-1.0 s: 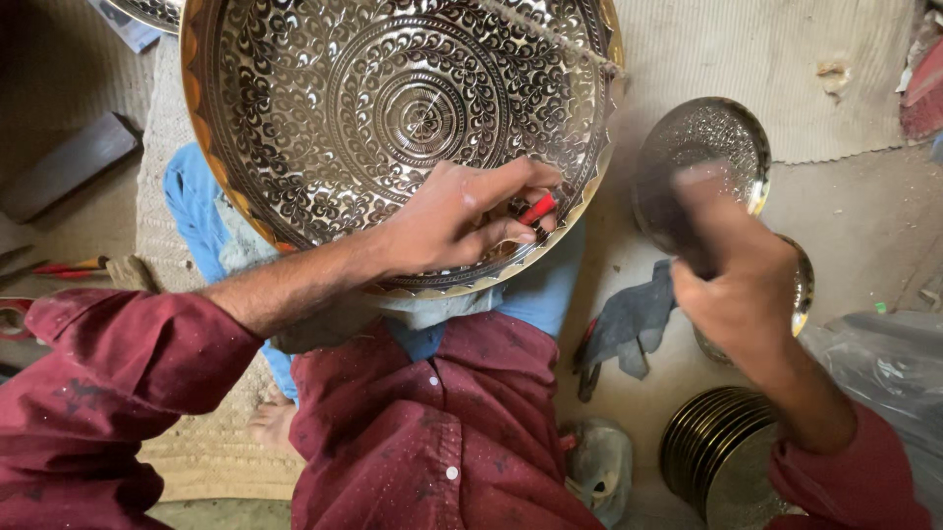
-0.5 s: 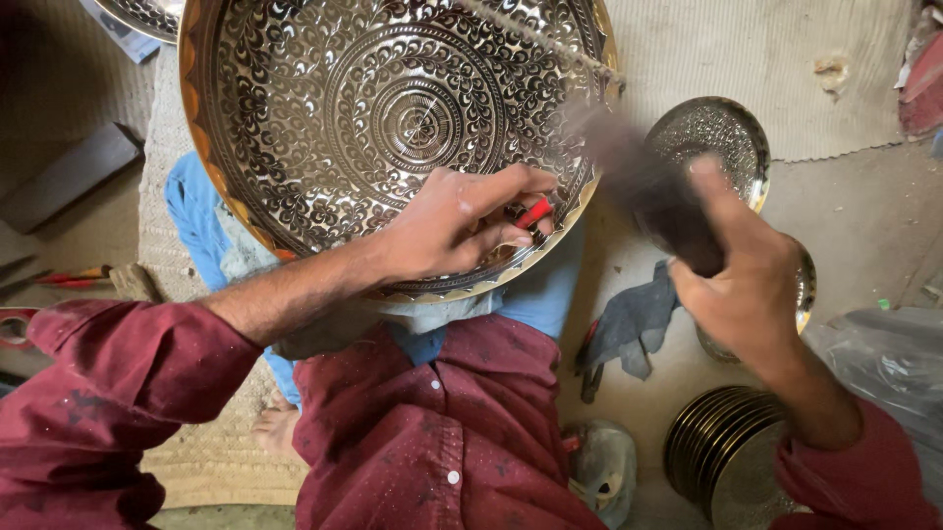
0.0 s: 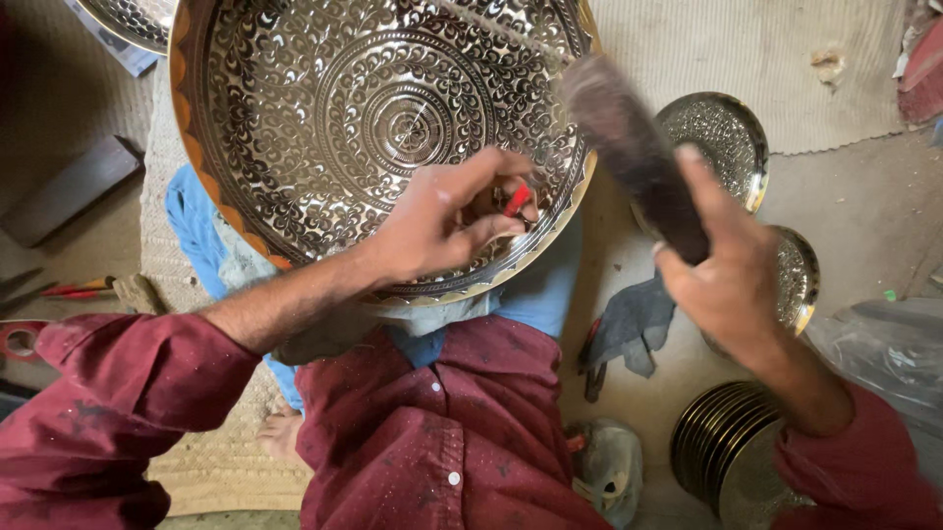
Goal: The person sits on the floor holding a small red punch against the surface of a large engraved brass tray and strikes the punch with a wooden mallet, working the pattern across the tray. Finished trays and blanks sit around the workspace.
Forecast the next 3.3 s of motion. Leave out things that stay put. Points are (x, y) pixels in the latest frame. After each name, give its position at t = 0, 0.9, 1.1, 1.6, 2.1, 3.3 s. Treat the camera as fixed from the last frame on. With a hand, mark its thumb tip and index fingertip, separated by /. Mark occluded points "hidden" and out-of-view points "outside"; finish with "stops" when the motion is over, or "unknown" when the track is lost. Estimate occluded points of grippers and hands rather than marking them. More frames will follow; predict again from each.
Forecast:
dark wooden mallet: (637, 158) (588, 171) (588, 171) (676, 130) (583, 173) (583, 157)
left hand: (518, 225)/(528, 171) (520, 221)/(523, 175) (521, 222)/(528, 171) (519, 217)/(523, 164) (512, 219)/(521, 178) (513, 201)/(511, 152)
right hand: (662, 245)/(697, 157) (689, 226)/(645, 144) (688, 226)/(644, 141) (661, 238)/(706, 119) (680, 221)/(637, 151) (671, 202)/(633, 126)

